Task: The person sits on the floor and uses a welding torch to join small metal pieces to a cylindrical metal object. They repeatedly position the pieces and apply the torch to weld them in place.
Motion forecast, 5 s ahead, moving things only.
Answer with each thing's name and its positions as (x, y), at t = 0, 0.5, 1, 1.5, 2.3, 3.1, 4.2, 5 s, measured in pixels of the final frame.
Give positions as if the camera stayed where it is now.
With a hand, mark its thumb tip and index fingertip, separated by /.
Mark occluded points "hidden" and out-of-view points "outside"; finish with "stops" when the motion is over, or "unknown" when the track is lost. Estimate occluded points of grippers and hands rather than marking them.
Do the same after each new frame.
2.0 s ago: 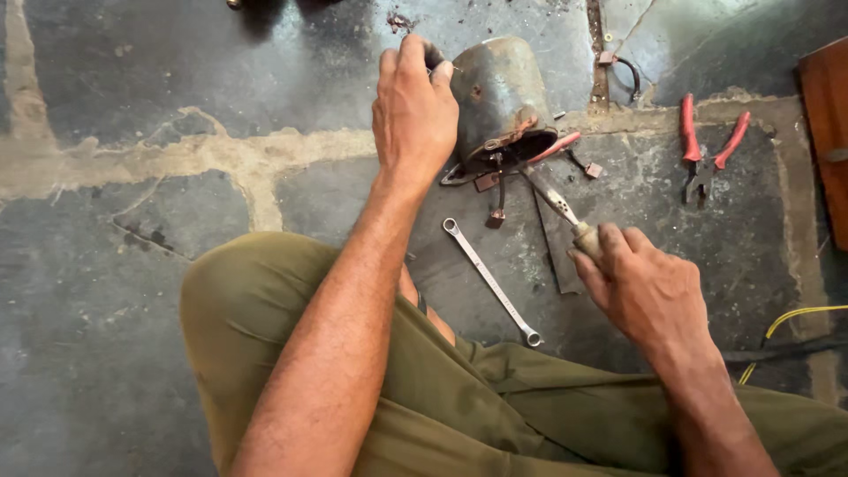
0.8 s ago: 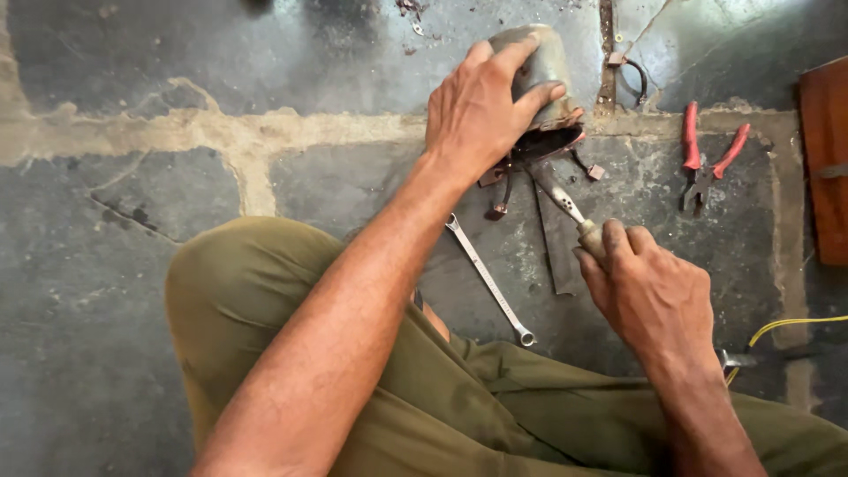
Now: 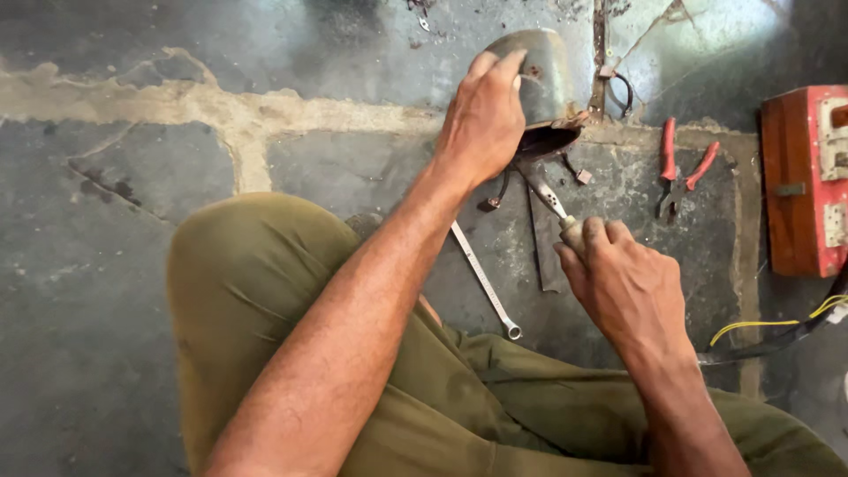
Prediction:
silver ring spanner: (481, 276) (481, 276) (481, 276) (481, 276) (481, 276) (444, 190) (485, 183) (527, 198)
thin solder wire: hidden hidden hidden (467, 103) hidden hidden hidden (422, 262)
left hand: (516, 79)/(521, 56) (526, 107)/(502, 60) (510, 105)/(448, 132) (501, 115)/(449, 130) (467, 134)/(476, 111) (445, 101)/(420, 98) (475, 134)/(455, 117) (463, 141)/(462, 120)

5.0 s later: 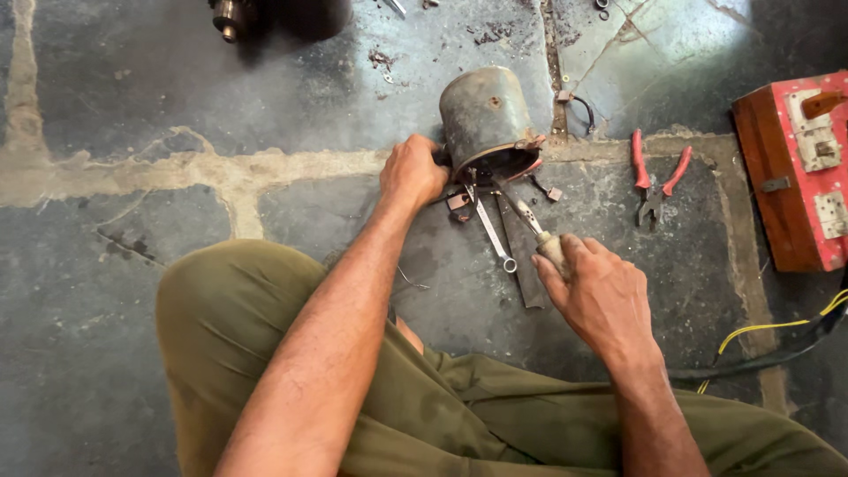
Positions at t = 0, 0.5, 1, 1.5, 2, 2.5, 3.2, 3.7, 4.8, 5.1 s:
soldering iron with pale handle: (542, 236) (543, 237) (541, 237) (546, 232) (550, 236) (564, 228) (563, 242) (566, 236) (566, 209) (567, 207)
thin solder wire: (411, 281) (411, 281) hidden hidden hidden hidden hidden hidden (486, 183) (478, 181)
left hand: (443, 170)/(441, 153) (441, 168)/(432, 153) (456, 191)/(453, 197) (446, 193)/(447, 184) (469, 188)/(458, 186) (460, 192)/(452, 196) (368, 396)/(381, 383) (363, 431)/(374, 421) (494, 195)/(491, 204) (476, 193)/(476, 198)
right hand: (539, 260)/(561, 246) (539, 262)/(561, 246) (539, 262)/(561, 246) (544, 256)/(566, 242) (549, 262)/(574, 248) (561, 256)/(587, 239) (562, 271)/(584, 247) (564, 265)/(591, 238) (565, 234)/(587, 210) (562, 233)/(586, 207)

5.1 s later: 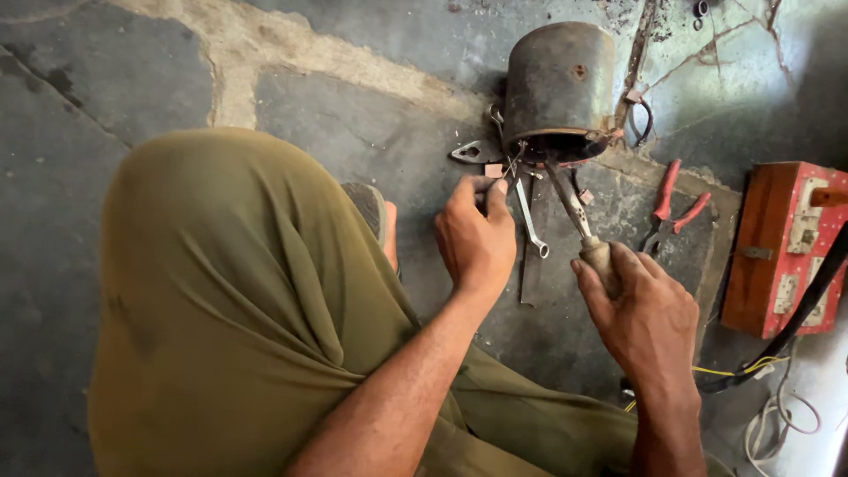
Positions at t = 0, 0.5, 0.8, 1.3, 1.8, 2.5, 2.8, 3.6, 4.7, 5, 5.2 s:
left hand: (499, 183)/(493, 188) (500, 185)/(493, 191) (500, 183)/(495, 189) (503, 177)/(499, 179) (504, 175)/(500, 178) (509, 176)/(504, 180) (508, 175)/(502, 182) (515, 170)/(509, 178) (509, 176)/(504, 169) stops
right hand: (576, 266)/(608, 247) (570, 263)/(598, 248) (573, 265)/(603, 240) (577, 266)/(606, 241) (578, 264)/(609, 236) (573, 270)/(592, 254) (572, 273)/(595, 253) (569, 277)/(595, 261) (567, 274)/(585, 256) stops

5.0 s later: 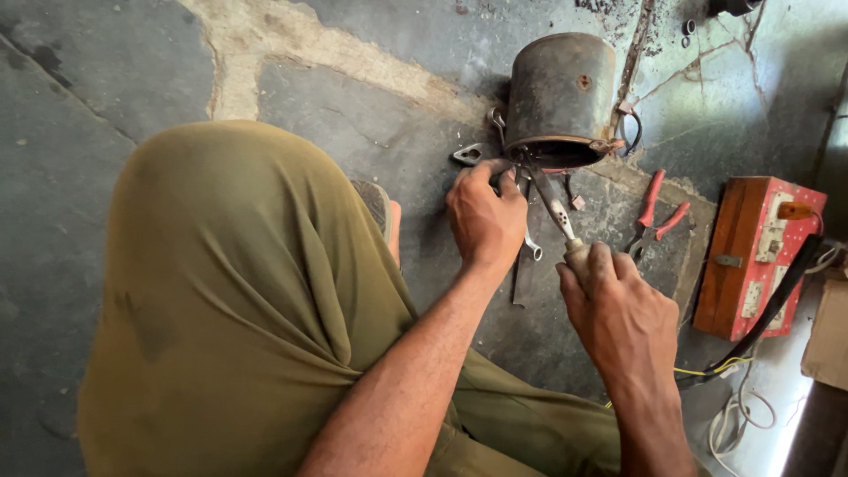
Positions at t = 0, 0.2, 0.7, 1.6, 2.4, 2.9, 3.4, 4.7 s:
soldering iron with pale handle: (574, 242) (572, 245) (574, 243) (571, 246) (572, 247) (572, 249) (576, 250) (581, 217)
right hand: (562, 272)/(578, 255) (560, 272)/(576, 253) (563, 269)/(585, 258) (562, 273)/(575, 255) (560, 274)/(584, 259) (559, 276)/(578, 258) (562, 279)/(582, 259) (574, 243)/(599, 245)

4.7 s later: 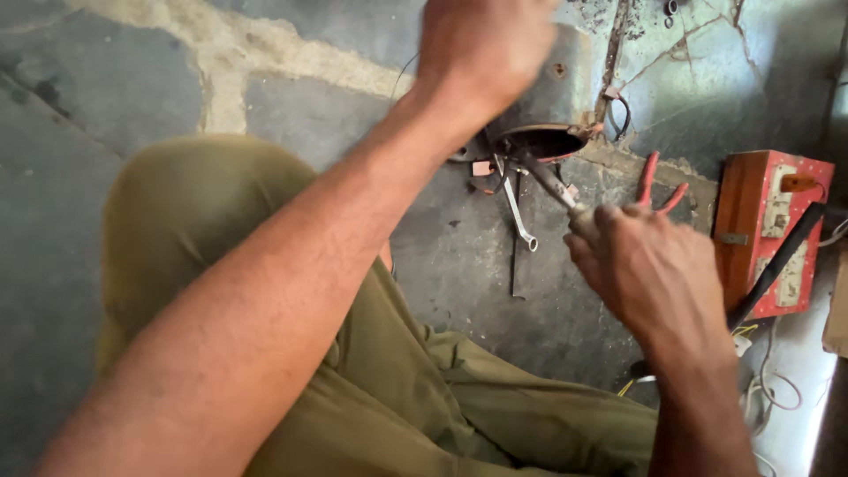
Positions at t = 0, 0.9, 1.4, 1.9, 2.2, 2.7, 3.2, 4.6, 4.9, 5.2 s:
grey cylindrical metal motor housing: hidden (532, 84) (535, 89) (527, 95) (523, 99) (522, 99) stops
soldering iron with pale handle: (576, 211) (575, 201) (581, 206) (550, 225) (545, 226) (546, 232) (544, 239) (557, 231) (556, 222) (563, 214)
right hand: (571, 237)/(597, 238) (580, 245)/(603, 216) (586, 239)/(605, 222) (546, 249)/(560, 235) (542, 248)/(554, 244) (541, 254)/(555, 263) (542, 263)/(554, 261) (555, 256)/(573, 240) (554, 252)/(574, 236) (566, 250)/(586, 232)

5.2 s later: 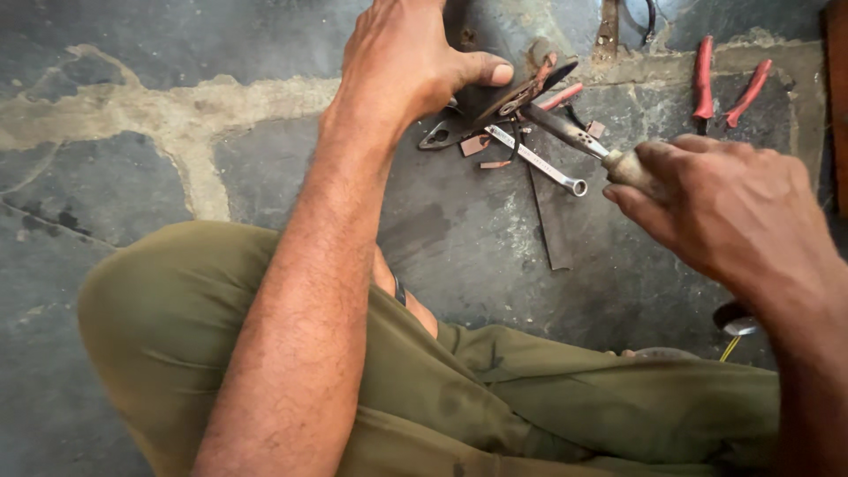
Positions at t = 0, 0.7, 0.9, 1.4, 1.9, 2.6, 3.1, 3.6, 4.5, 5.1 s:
grey cylindrical metal motor housing: (504, 44) (509, 44) (509, 42) (505, 42) (512, 38) (511, 38) (502, 23) (507, 35) stops
soldering iron with pale handle: (612, 160) (603, 196) (613, 179) (643, 125) (640, 137) (616, 173) (580, 186) (580, 190) (591, 198) (585, 205)
right hand: (623, 208)/(654, 170) (602, 234)/(627, 207) (619, 220)/(646, 193) (658, 167)/(684, 118) (656, 185)/(684, 131) (617, 215)/(650, 168) (573, 220)/(605, 185) (572, 224)/(602, 193) (587, 234)/(615, 199) (581, 236)/(614, 198)

